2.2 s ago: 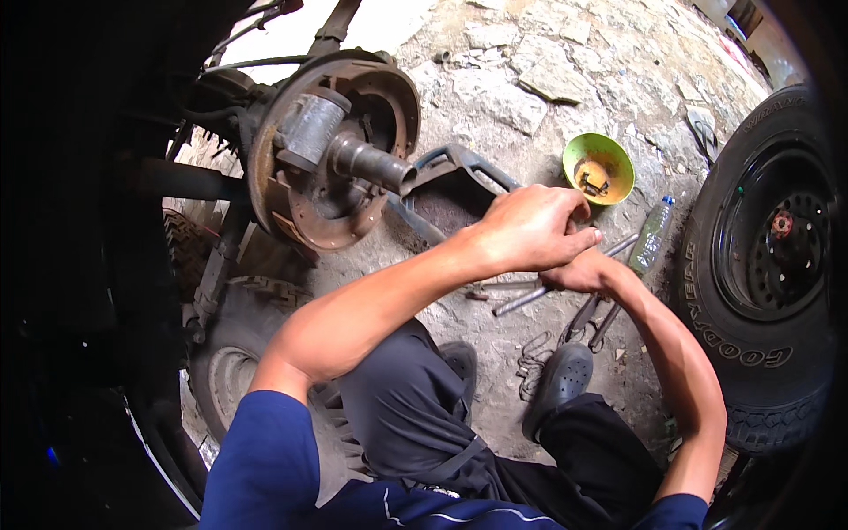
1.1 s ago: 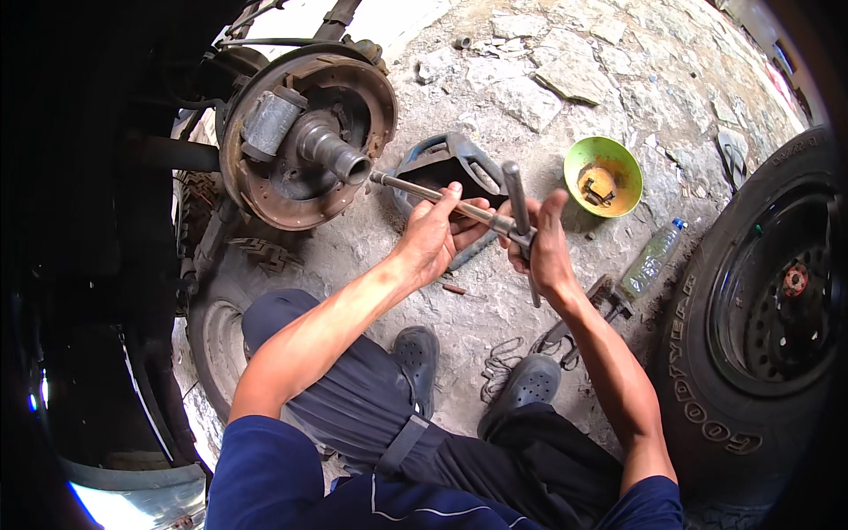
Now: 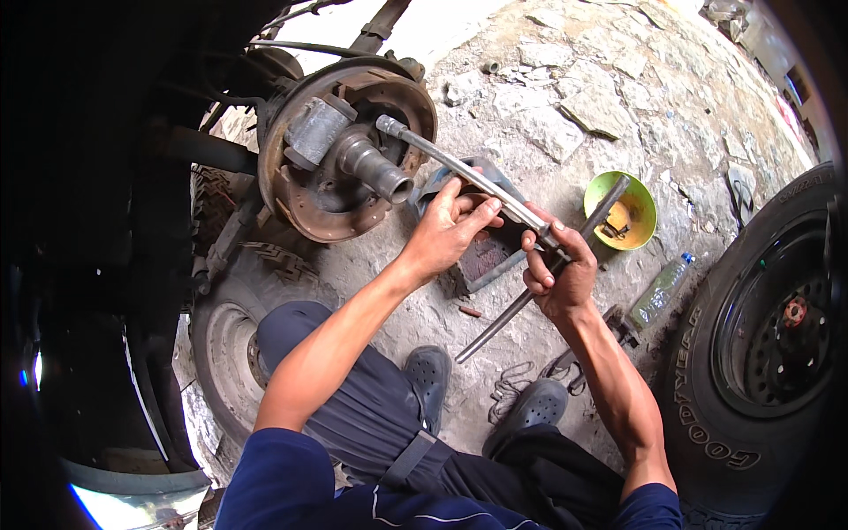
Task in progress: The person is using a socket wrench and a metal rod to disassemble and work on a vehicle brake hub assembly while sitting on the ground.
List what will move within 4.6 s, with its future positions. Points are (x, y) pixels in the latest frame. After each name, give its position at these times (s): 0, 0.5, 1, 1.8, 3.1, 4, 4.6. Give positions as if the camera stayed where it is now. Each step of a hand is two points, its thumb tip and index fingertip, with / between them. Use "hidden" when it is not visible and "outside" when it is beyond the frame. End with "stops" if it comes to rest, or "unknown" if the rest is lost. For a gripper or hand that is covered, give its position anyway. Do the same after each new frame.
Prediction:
T-handle socket wrench with long extension: (501, 199) (495, 199) (491, 206) (504, 210) (495, 196) (547, 190) (506, 205)
left hand: (494, 202)/(482, 174) (482, 197)/(479, 177) (497, 316)/(479, 291) (486, 346)/(470, 345) (496, 321)/(483, 326) (528, 298)/(515, 300) (618, 216)/(616, 210)
right hand: (561, 224)/(526, 207) (553, 221)/(520, 209) (539, 222)/(511, 209) (566, 186)/(523, 194) (593, 156)/(582, 179) (598, 164)/(602, 168) (461, 279)/(495, 303)

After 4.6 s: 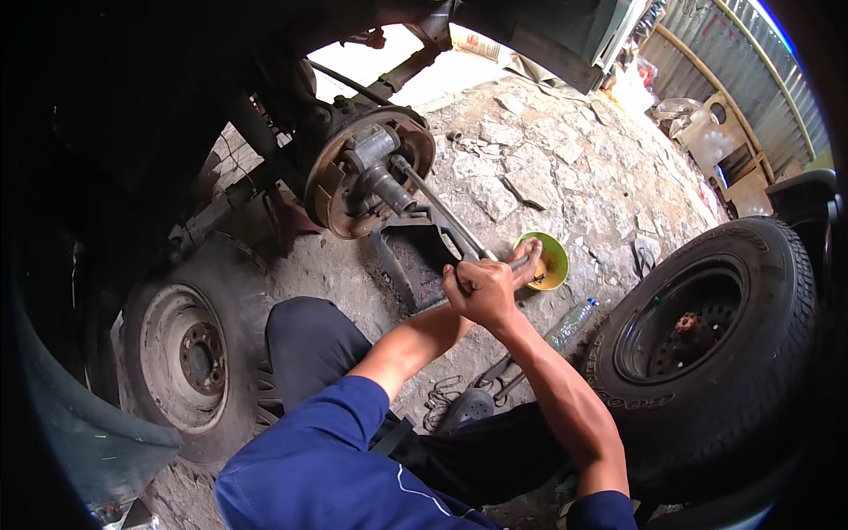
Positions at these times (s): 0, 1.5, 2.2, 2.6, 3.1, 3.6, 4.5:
left hand: (541, 259)/(539, 256) (495, 245)/(498, 234) (495, 237)/(499, 236) (500, 229)/(492, 247) (474, 316)/(476, 292) (476, 230)/(488, 242) (499, 241)/(500, 263)
right hand: (450, 267)/(470, 286) (413, 291)/(432, 311) (527, 245)/(508, 256) (500, 249)/(482, 251) (509, 249)/(506, 249) (486, 259)/(505, 236) (509, 246)/(491, 252)

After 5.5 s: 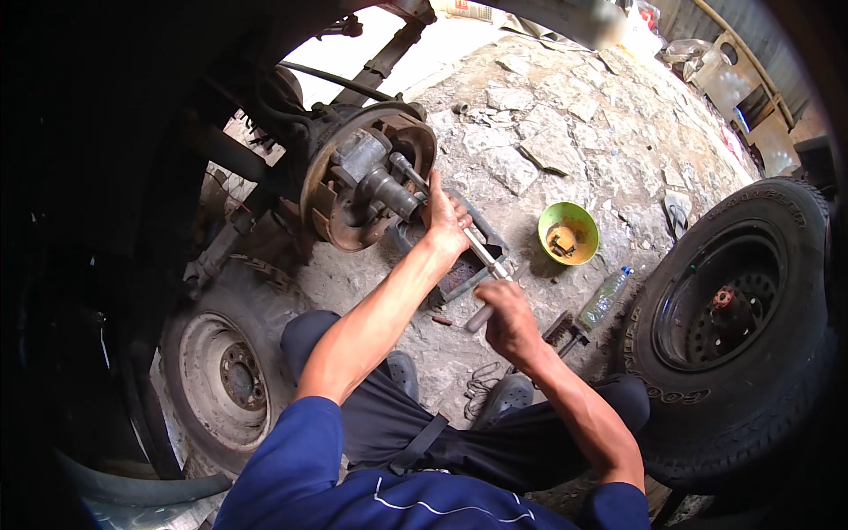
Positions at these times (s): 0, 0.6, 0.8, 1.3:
T-handle socket wrench with long extension: (473, 242) (492, 228) stops
left hand: (430, 172)/(446, 195) (454, 176)/(451, 193) (452, 174)/(451, 192) (450, 168)/(448, 189)
right hand: (491, 306)/(479, 293) (488, 291)/(531, 258) (500, 270)/(537, 257) (506, 246)/(515, 231)

